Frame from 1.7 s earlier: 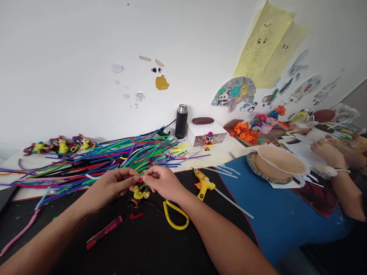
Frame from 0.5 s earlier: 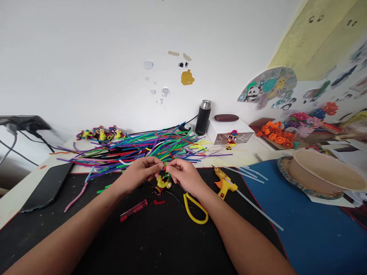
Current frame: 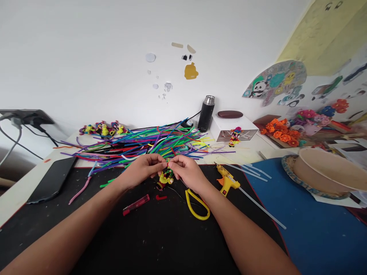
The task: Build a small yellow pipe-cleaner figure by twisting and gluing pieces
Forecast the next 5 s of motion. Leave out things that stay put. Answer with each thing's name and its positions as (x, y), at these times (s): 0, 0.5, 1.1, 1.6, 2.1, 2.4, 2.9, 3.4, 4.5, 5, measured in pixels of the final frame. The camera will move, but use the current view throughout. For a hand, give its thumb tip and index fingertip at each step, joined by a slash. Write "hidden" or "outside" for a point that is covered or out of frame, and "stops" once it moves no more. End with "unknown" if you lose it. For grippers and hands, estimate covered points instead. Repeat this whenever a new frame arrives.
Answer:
yellow pipe-cleaner figure: (165, 179) (165, 179) (165, 179) (165, 179) (165, 179) (165, 180) (164, 180) (164, 180) (153, 174) (159, 173)
short red pipe-cleaner piece: (167, 162) (166, 163) (166, 163) (167, 162) (174, 154) (173, 158) (176, 163) (176, 164) (175, 159) (175, 155)
left hand: (171, 165)/(166, 169) (167, 158)/(162, 166) (170, 164)/(164, 169) (169, 162)/(165, 167) (169, 166)/(170, 162) (173, 174)/(175, 170) (173, 174)/(172, 169) (173, 174)/(173, 169) (163, 165)/(160, 158) (166, 165)/(163, 157)
right hand: (168, 163)/(170, 166) (167, 163)/(170, 166) (167, 164)/(170, 168) (168, 164)/(169, 167) (177, 154)/(177, 158) (174, 157)/(175, 160) (176, 163)/(176, 166) (178, 166)/(177, 168) (177, 159)/(177, 161) (177, 155)/(177, 159)

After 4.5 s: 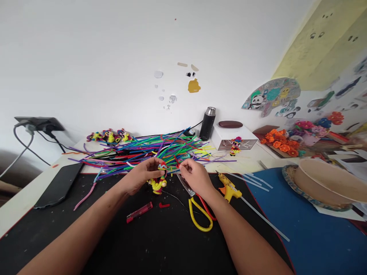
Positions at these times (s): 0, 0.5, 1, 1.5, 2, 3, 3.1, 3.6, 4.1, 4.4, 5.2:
yellow pipe-cleaner figure: (159, 180) (165, 180) (170, 178) (170, 179) (170, 179) (165, 180) (166, 180) (164, 179) (162, 181) (161, 180) (164, 183)
short red pipe-cleaner piece: (178, 167) (179, 163) (177, 165) (175, 168) (175, 167) (173, 168) (174, 168) (177, 165) (181, 177) stops
left hand: (168, 172)/(165, 165) (171, 172)/(168, 164) (171, 172)/(168, 164) (173, 173)/(169, 164) (173, 174)/(169, 165) (173, 173)/(168, 166) (174, 173)/(168, 166) (172, 172)/(167, 166) (169, 172)/(165, 167) (167, 170)/(164, 163) (163, 202)/(163, 210)
right hand: (181, 166)/(180, 169) (181, 163)/(181, 167) (178, 165)/(179, 167) (177, 167)/(177, 169) (175, 167)/(176, 170) (175, 168)/(176, 171) (175, 167)/(176, 171) (178, 165)/(179, 169) (185, 176)/(183, 179) (186, 176)/(184, 180) (181, 165)/(180, 168)

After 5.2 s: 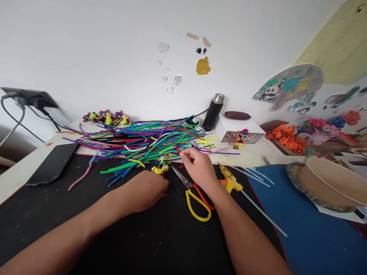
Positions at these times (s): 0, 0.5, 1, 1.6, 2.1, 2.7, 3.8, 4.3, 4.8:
short red pipe-cleaner piece: (165, 194) (170, 159) (171, 159) (171, 158) (170, 160) stops
left hand: (161, 190)/(159, 197) (165, 160)/(165, 160) (167, 162)/(167, 163) (170, 158)/(166, 160) (176, 158)/(169, 165) (174, 164)/(171, 163) (171, 168)/(166, 170) (174, 165)/(169, 168) (174, 165)/(170, 170)
right hand: (181, 154)/(180, 156) (171, 160)/(170, 162) (171, 159)/(171, 162) (174, 155)/(175, 159) (171, 157)/(173, 162) (172, 157)/(173, 161) (170, 160)/(171, 165) (171, 158)/(173, 163) (171, 157)/(174, 161)

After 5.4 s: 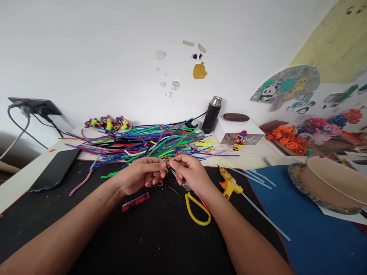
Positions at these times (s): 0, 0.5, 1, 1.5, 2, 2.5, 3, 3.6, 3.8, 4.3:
short red pipe-cleaner piece: (168, 164) (169, 164) (170, 163) (170, 164) (168, 165) (168, 164) (166, 162) (162, 160) (165, 159) (169, 164)
left hand: (169, 164)/(164, 173) (172, 169)/(168, 166) (168, 165)/(169, 165) (168, 165)/(169, 164) (171, 163)/(167, 170) (171, 163)/(166, 170) (167, 159)/(162, 168) (166, 156)/(160, 164) (168, 158)/(162, 166) (171, 163)/(166, 170)
right hand: (169, 160)/(172, 167) (171, 159)/(173, 164) (171, 159)/(174, 164) (171, 159)/(173, 164) (170, 161)/(172, 165) (168, 162)/(171, 167) (169, 163)/(169, 167) (191, 143)/(189, 152) (178, 153)/(178, 159) (171, 161)/(173, 164)

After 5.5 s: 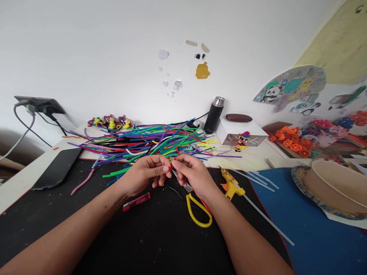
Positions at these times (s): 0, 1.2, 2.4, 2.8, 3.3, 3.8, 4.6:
short red pipe-cleaner piece: (171, 166) (167, 173) (165, 164) (153, 153) stops
scissors with red and yellow handles: (194, 198) (194, 198) (194, 198) (193, 196) (193, 195) (198, 199) (174, 193)
left hand: (171, 167)/(169, 169) (171, 167)/(170, 165) (164, 160)/(162, 165) (156, 151)/(150, 159) (154, 151)/(149, 159) (153, 150)/(149, 159) (151, 147)/(151, 155)
right hand: (172, 160)/(174, 165) (168, 165)/(171, 172) (168, 164)/(171, 170) (192, 205)/(191, 193) (195, 208)/(192, 192) (185, 196)/(191, 197) (167, 188)/(164, 185)

